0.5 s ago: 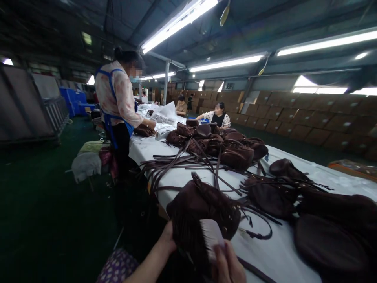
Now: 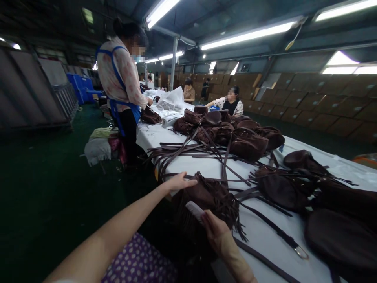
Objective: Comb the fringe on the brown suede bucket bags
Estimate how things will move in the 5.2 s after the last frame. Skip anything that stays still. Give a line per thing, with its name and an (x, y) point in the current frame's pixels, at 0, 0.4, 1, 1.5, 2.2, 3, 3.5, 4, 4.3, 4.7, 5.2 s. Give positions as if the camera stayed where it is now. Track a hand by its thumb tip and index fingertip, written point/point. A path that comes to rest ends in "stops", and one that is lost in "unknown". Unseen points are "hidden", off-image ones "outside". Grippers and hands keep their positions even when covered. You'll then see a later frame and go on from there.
brown suede fringed bucket bag: (207, 208) (207, 205) (205, 205) (207, 207) (210, 199) (207, 205) (204, 206) (202, 208) (208, 209) (217, 189) (208, 198)
pale lilac plastic comb: (197, 213) (183, 215) (194, 216) (193, 216) (195, 206) (194, 208) (215, 202) (213, 199) (211, 197) (227, 194) (192, 215)
left hand: (190, 184)/(186, 179) (197, 177)/(195, 177) (192, 196)/(195, 185) (205, 197)/(205, 194) (196, 180)/(190, 193) (204, 201)/(201, 205) (209, 199)/(208, 198) (188, 175)/(186, 179) (205, 187)/(201, 187) (206, 174)/(205, 176) (197, 179)/(196, 181)
right hand: (203, 218)/(201, 222) (191, 217)/(188, 220) (197, 216)/(195, 221) (194, 216)/(195, 226) (198, 202)/(196, 212) (199, 204)/(195, 212) (217, 199)/(216, 205) unknown

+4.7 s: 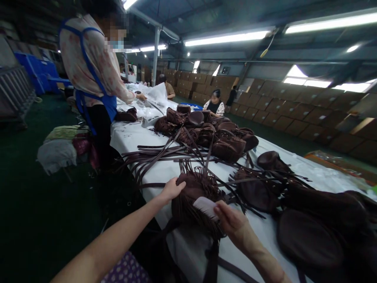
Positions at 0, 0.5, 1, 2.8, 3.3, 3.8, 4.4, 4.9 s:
brown suede fringed bucket bag: (197, 200) (187, 212) (194, 228) (190, 207) (182, 212) (180, 228) (188, 226) (187, 221)
pale lilac plastic comb: (207, 208) (168, 239) (233, 257) hidden hidden (201, 238) (181, 242) (183, 271)
left hand: (187, 183)/(185, 183) (176, 188)/(176, 191) (186, 239)/(190, 214) (176, 188)/(177, 198) (197, 236)/(193, 231) (183, 194)/(187, 205) (190, 207)/(193, 212) (189, 213)/(193, 209)
right hand: (216, 206)/(215, 212) (178, 232)/(179, 241) (239, 263)/(230, 248) unknown

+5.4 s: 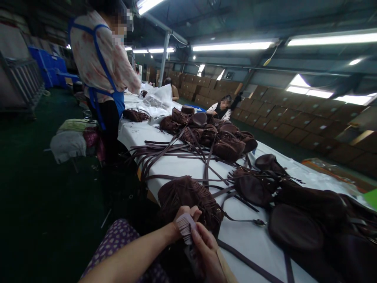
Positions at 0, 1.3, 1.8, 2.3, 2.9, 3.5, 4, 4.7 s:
brown suede fringed bucket bag: (188, 204) (184, 192) (184, 190) (184, 192) (183, 192) (186, 197) stops
pale lilac plastic comb: (187, 229) hidden (205, 213) (193, 198) (191, 201) (182, 222) (188, 227) (198, 234)
left hand: (203, 216)/(199, 218) (199, 186)/(197, 189) (189, 217)/(190, 204) (179, 212)/(182, 212) (178, 214)/(180, 216) (190, 208)/(191, 184) (191, 196)/(194, 181) (177, 224)/(185, 223)

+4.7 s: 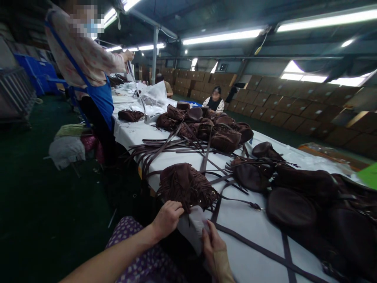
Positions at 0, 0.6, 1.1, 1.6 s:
brown suede fringed bucket bag: (186, 188) (186, 188) (179, 192) (167, 217)
pale lilac plastic comb: (199, 222) (173, 211) (154, 241) (191, 213)
left hand: (179, 214)/(186, 213) (194, 199)/(200, 177) (198, 183)/(192, 182) (188, 191)/(182, 187)
right hand: (204, 227)/(203, 219) (181, 216)/(174, 209) (176, 244)/(170, 238) (198, 218)/(194, 214)

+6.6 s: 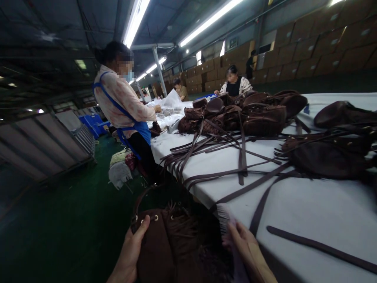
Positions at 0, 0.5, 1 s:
pale lilac plastic comb: (227, 226) (185, 220) (221, 212)
left hand: (151, 214)/(150, 214) (170, 228)/(161, 225) (153, 226)/(148, 227)
right hand: (227, 218)/(223, 222) (196, 235)/(186, 220) (226, 220)/(218, 218)

